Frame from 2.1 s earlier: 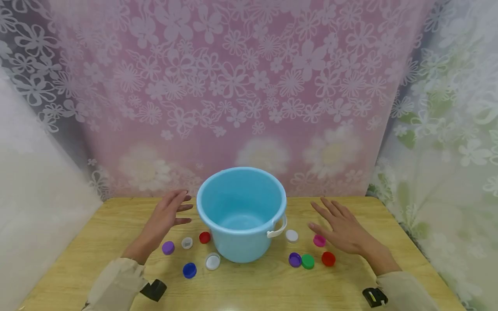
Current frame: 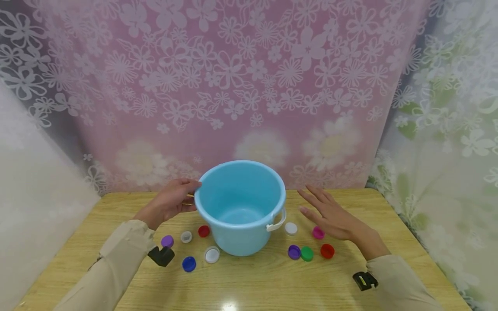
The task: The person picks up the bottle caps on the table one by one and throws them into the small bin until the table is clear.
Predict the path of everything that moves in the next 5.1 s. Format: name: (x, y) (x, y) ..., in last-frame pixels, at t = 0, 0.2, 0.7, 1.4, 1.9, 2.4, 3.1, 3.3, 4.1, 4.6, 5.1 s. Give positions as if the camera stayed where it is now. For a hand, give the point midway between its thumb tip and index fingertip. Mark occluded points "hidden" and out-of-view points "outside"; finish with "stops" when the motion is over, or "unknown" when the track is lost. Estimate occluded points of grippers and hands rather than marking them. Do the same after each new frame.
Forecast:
small white bottle cap: hidden hidden hidden (339, 232) (339, 232) (339, 231) (340, 232) (341, 230) (318, 183) (281, 172) (251, 186)

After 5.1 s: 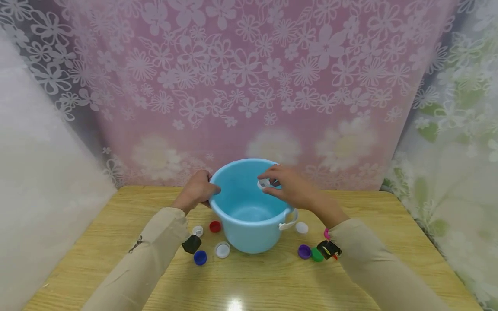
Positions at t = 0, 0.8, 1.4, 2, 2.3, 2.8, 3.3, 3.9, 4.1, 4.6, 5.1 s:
small white bottle cap: (264, 184) (259, 192) (258, 195) (258, 195) (254, 219) hidden hidden hidden hidden hidden hidden
right hand: (266, 186) (260, 194) (260, 195) (260, 195) (260, 195) (266, 184) (315, 184) (336, 238) (338, 250) (339, 256) (339, 256)

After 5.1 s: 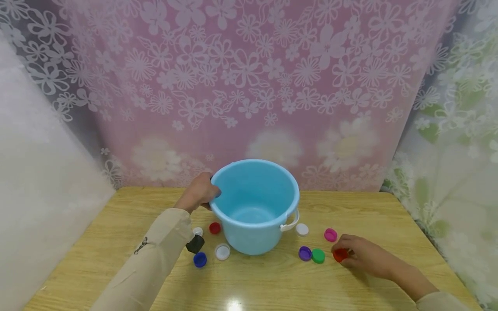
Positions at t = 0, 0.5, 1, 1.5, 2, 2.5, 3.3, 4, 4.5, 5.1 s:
red bottle cap: (340, 254) (342, 255) (341, 246) (344, 212) (334, 180) (309, 164) (267, 175) (260, 188) (260, 190) (257, 212)
right hand: (340, 257) (341, 259) (342, 247) (346, 214) (337, 182) (312, 167) (269, 177) (263, 189) stops

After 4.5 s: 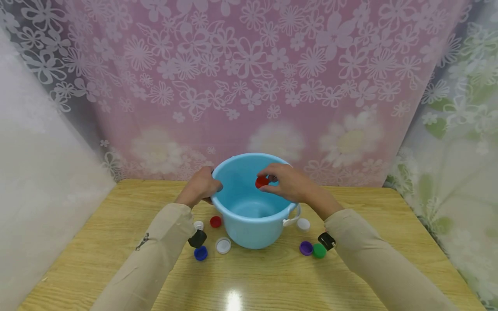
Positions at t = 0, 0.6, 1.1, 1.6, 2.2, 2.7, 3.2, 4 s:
red bottle cap: (262, 182) (259, 204) stops
right hand: (265, 184) (264, 184) (268, 176) (296, 163) (335, 200) (334, 225) (333, 230) (333, 230)

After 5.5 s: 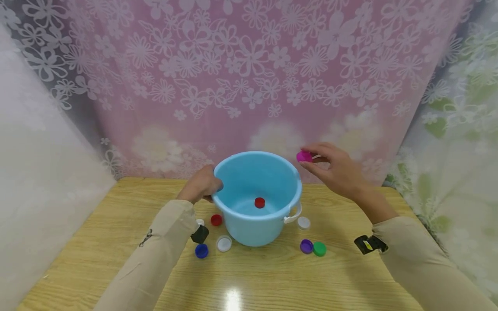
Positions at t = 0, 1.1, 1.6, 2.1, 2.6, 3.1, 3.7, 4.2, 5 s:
pink bottle cap: (304, 157) (258, 181) (257, 188) (256, 190) hidden hidden hidden hidden hidden
right hand: (306, 158) (259, 185) (259, 190) (259, 192) (261, 186) (295, 178) (320, 234) (320, 248) (321, 247)

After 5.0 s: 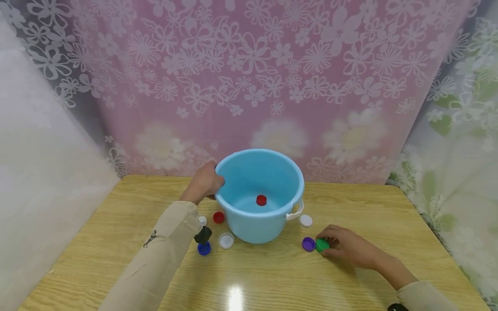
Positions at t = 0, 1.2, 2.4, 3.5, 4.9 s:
green bottle cap: (322, 245) (313, 168) (273, 174) (278, 199) (278, 199)
right hand: (323, 246) (315, 170) (274, 176) (274, 178) (305, 218)

